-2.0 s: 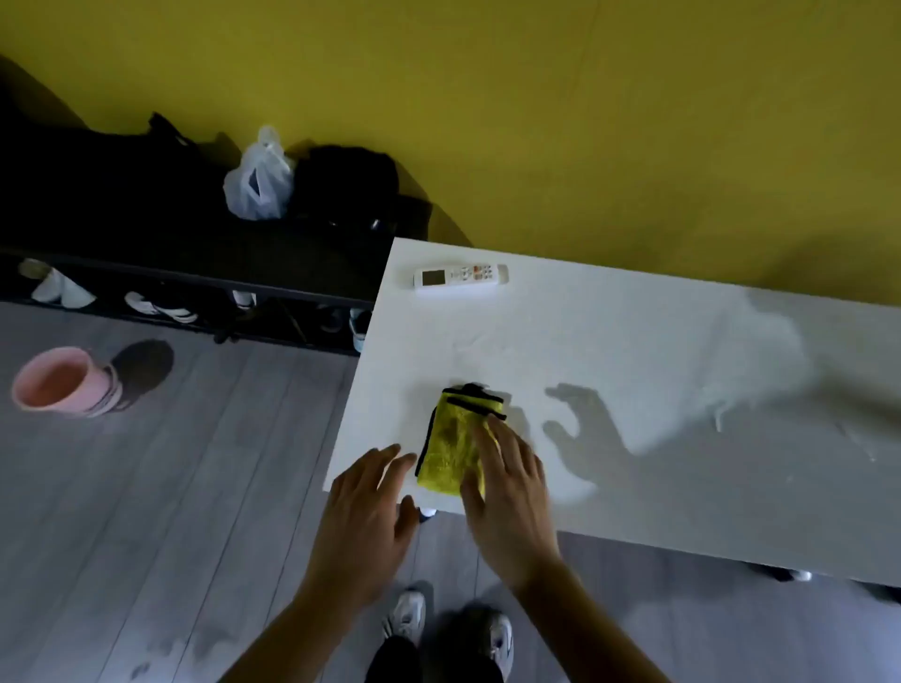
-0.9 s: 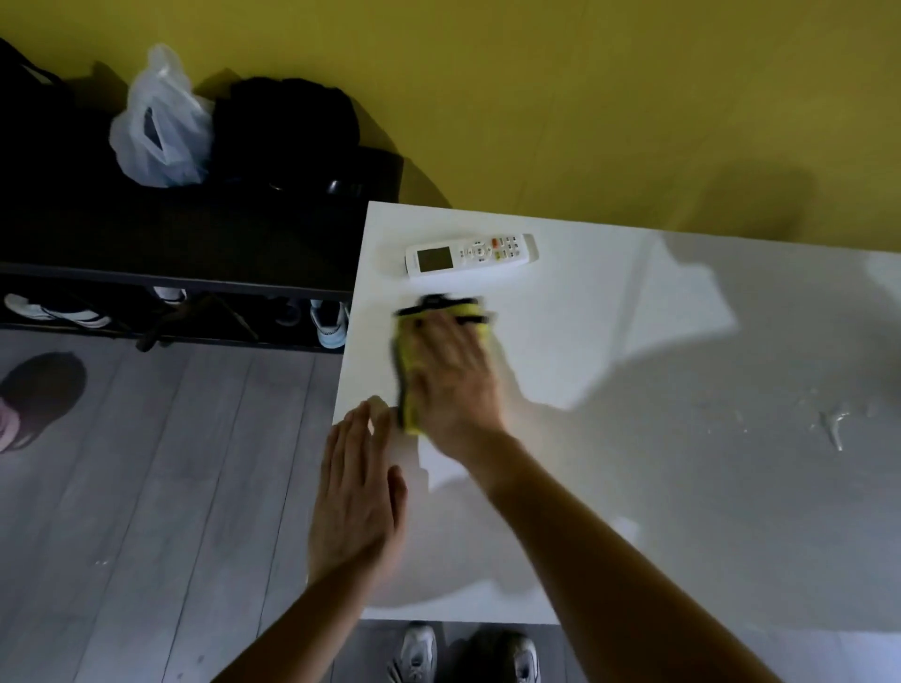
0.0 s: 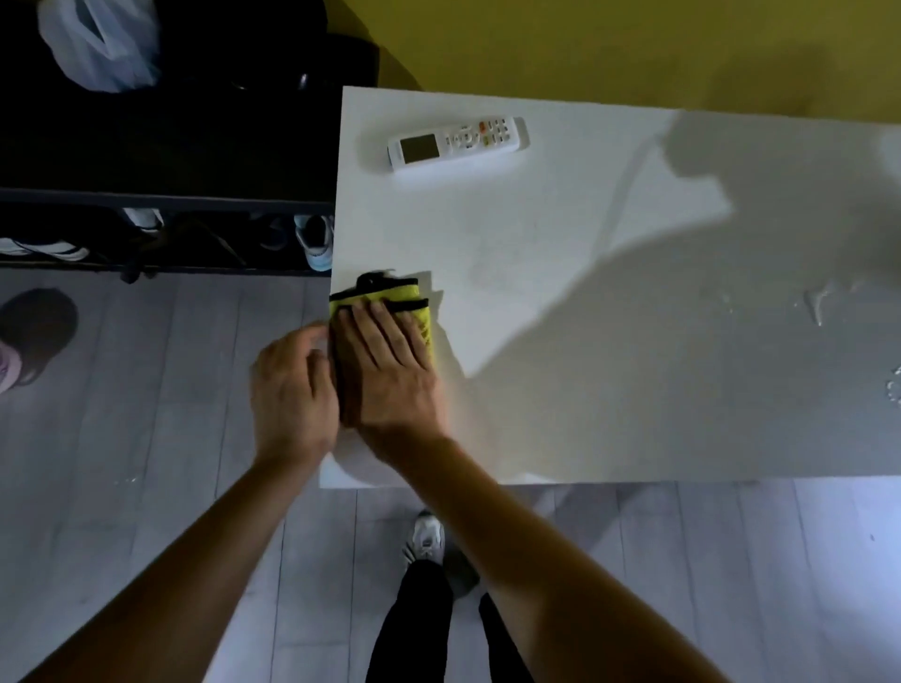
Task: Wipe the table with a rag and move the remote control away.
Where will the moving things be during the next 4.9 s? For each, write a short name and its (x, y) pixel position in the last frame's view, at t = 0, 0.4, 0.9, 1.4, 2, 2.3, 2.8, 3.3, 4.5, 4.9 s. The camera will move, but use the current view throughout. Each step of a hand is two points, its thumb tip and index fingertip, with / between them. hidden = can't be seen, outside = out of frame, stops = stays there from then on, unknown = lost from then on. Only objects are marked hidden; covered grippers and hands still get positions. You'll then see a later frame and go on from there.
yellow rag with black trim: (380, 335) (661, 386) (405, 419) (560, 357) (612, 243) (617, 232) (615, 220) (489, 140) (529, 128) (415, 169)
white remote control: (453, 142) (453, 142) (453, 142) (453, 142) (453, 142) (453, 142) (463, 240) (470, 290) stops
left hand: (316, 351)/(317, 329) (335, 411)/(347, 374) (328, 400)/(329, 362) (401, 407)/(391, 351) (400, 345)/(392, 320) (450, 193)/(446, 120) (443, 270)/(437, 224) (382, 272)/(357, 236) (376, 286)/(358, 238) (375, 283)/(359, 241)
right hand: (340, 374)/(347, 314) (640, 386)/(667, 348) (364, 477)/(375, 389) (519, 374)/(556, 320) (589, 246)/(610, 209) (593, 244)/(616, 203) (593, 233)/(611, 190) (465, 144)/(472, 107) (510, 131)/(519, 98) (390, 183)/(385, 141)

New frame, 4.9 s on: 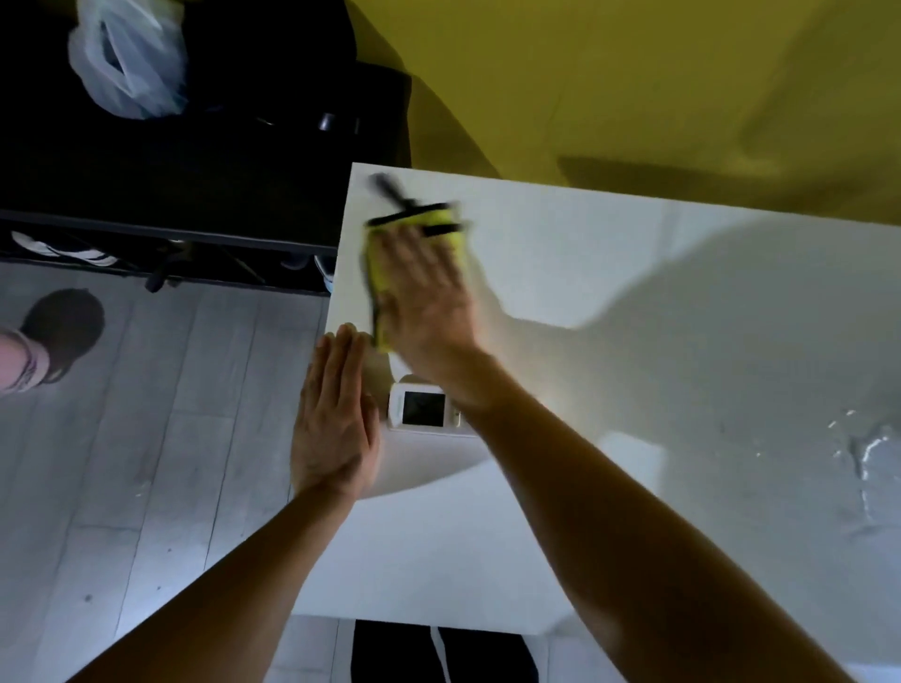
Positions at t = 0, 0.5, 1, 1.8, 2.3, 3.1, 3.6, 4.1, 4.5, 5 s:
yellow rag with black trim: (415, 272) (712, 345) (741, 530) outside (744, 541) (728, 434) outside (871, 415) (792, 497) outside
left hand: (362, 390)/(351, 337) (356, 390)/(348, 335) (467, 523)/(478, 459) (664, 563)/(670, 506) (698, 545)/(692, 478) (656, 520)/(667, 466) (673, 531)/(677, 465) (673, 527)/(673, 465) (672, 519)/(670, 467) (684, 525)/(675, 465)
right hand: (387, 284)/(386, 235) (687, 342)/(714, 305) (711, 527)/(741, 478) outside (699, 583)/(726, 519) (697, 464)/(705, 410) outside (842, 418)/(831, 380) (758, 509)/(768, 460) outside

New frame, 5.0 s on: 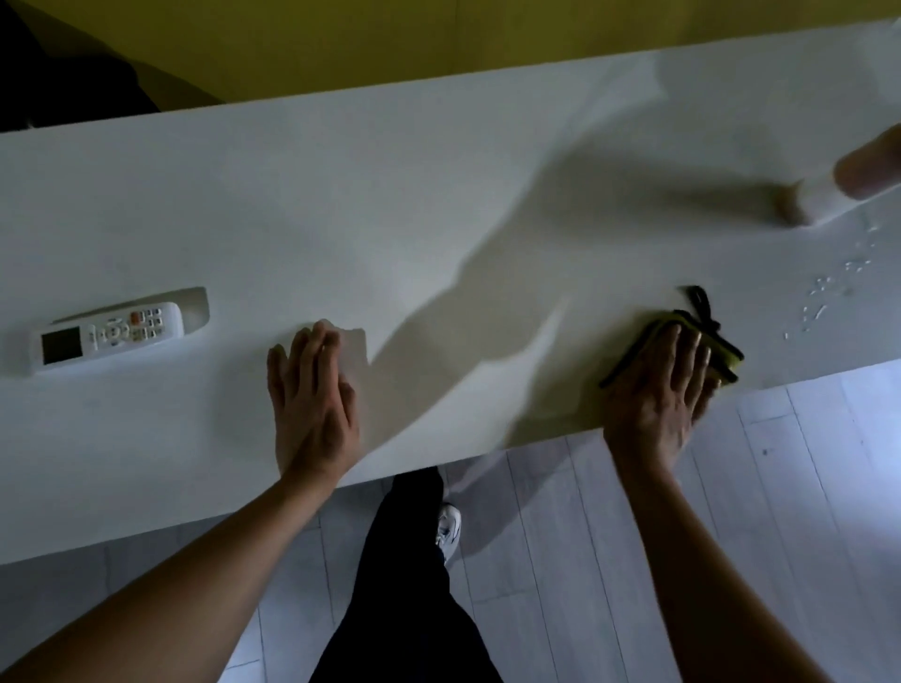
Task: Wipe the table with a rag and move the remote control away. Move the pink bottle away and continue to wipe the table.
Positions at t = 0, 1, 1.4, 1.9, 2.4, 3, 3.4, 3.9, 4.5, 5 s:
yellow rag with black trim: (673, 360) (544, 114) (396, 107) (541, 132) (693, 177) (666, 273) (853, 307) outside (851, 227) (715, 202)
pink bottle: (849, 180) (849, 180) (849, 180) (849, 180) (849, 180) (849, 180) (849, 180) (806, 162) (693, 158) (629, 182)
left hand: (338, 379)/(328, 333) (390, 244)/(382, 194) (393, 241)/(380, 194) (393, 243)/(382, 197) (511, 273)/(506, 222) (571, 288)/(561, 246) (851, 244)/(799, 159) (843, 183)/(795, 146) (726, 185)/(683, 141) (659, 224)/(601, 200)
right hand: (648, 364)/(689, 332) (513, 128)/(538, 88) (380, 135)/(365, 87) (519, 140)/(520, 106) (672, 185)/(678, 153) (648, 298)/(652, 250) (822, 318)/(844, 278) (885, 264)/outside (822, 241)/(840, 203) (693, 217)/(694, 179)

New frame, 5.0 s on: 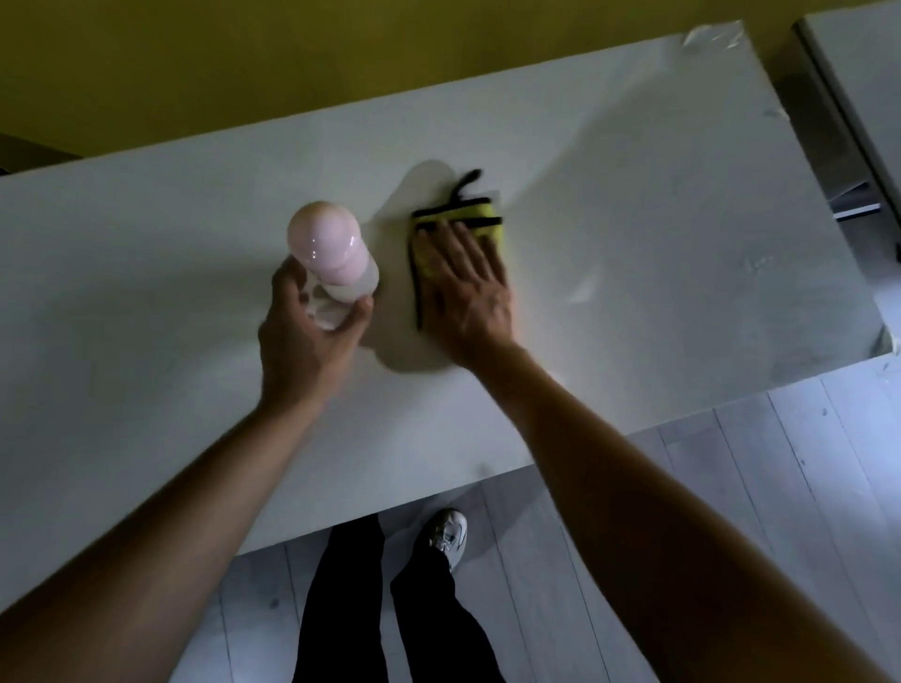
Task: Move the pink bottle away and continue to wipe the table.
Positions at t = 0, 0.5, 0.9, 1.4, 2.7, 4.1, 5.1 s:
yellow rag with black trim: (458, 259) (708, 240) (459, 190) (587, 101) (601, 159) (682, 149) (814, 270)
pink bottle: (332, 252) (330, 273) stops
left hand: (362, 299)/(311, 272) (454, 303)/(448, 257) (437, 299)/(423, 260) (446, 294)/(445, 241) (528, 282)/(518, 239) (591, 212)/(575, 172) (589, 213)/(574, 174)
right hand: (433, 278)/(433, 236) (673, 244)/(709, 207) (431, 218)/(429, 171) (559, 110)/(581, 73) (580, 178)/(569, 146) (665, 167)/(660, 133) (781, 286)/(803, 244)

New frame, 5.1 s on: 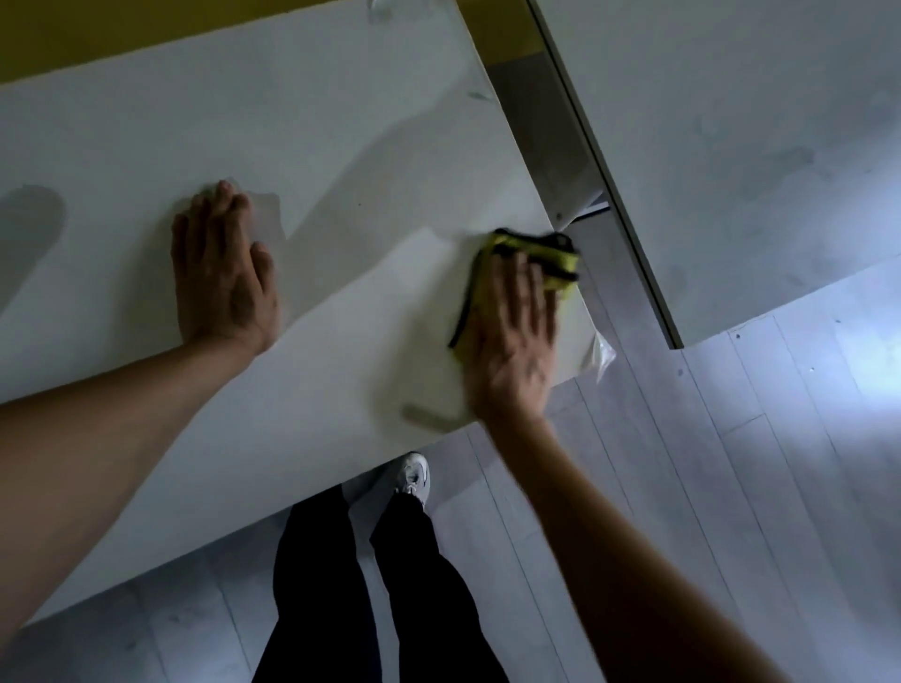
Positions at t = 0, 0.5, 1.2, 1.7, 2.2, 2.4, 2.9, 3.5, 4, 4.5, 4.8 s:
yellow rag with black trim: (514, 293) (520, 334) (425, 252) (495, 112) outside outside (472, 67) (469, 56) (498, 136) (484, 96) (548, 251)
left hand: (253, 245)/(231, 195) (251, 250)/(230, 196) (255, 254)/(232, 198) (353, 162)/(348, 110) (363, 127)/(354, 72) (363, 127)/(356, 70) (364, 128)/(356, 70) (381, 167)/(375, 110) (380, 164)/(375, 109) (377, 154)/(372, 98) (382, 157)/(375, 101)
right hand: (482, 314)/(503, 263) (490, 351)/(507, 300) (395, 272)/(403, 219) (470, 119)/(507, 80) outside outside (462, 47)/(486, 71) (474, 26)/(489, 61) (499, 115)/(513, 136) (488, 76)/(500, 104) (559, 236)/(561, 256)

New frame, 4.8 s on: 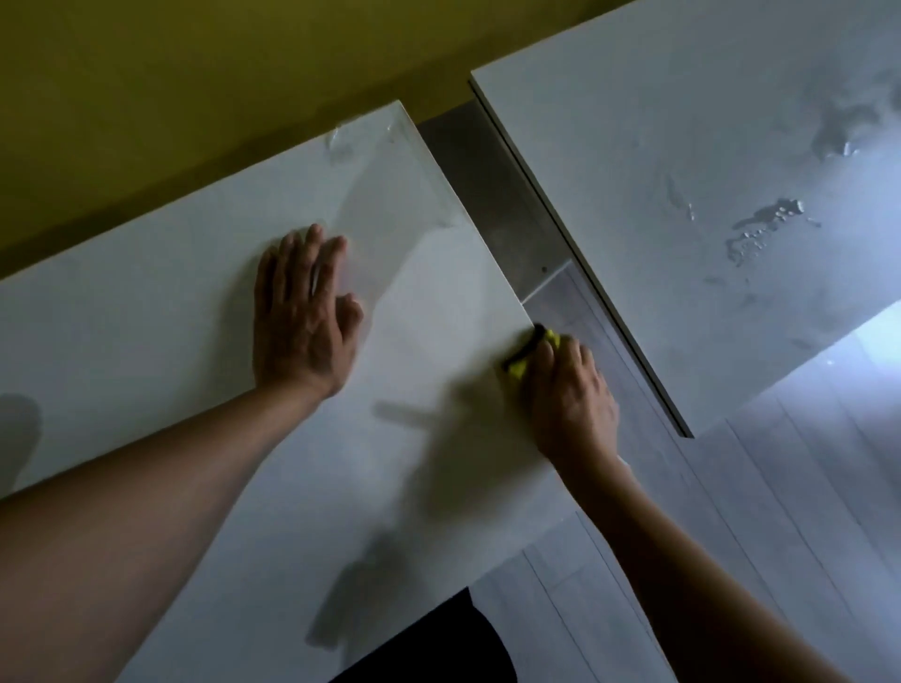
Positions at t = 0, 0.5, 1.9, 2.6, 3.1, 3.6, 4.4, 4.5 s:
yellow rag with black trim: (534, 356) (476, 273) (605, 429) (539, 489) (443, 560) (583, 461) (489, 518) (535, 486)
left hand: (349, 291)/(333, 235) (403, 466)/(407, 402) (416, 471)/(411, 404) (407, 475)/(406, 407) (407, 477)/(409, 408) (248, 644)/(287, 575) stops
right hand: (542, 346)/(548, 354) (483, 262)/(496, 261) (615, 435)/(633, 421) (552, 492)/(578, 499) (443, 564)/(492, 562) (587, 465)/(622, 464) (484, 522)/(530, 528) (535, 492)/(564, 497)

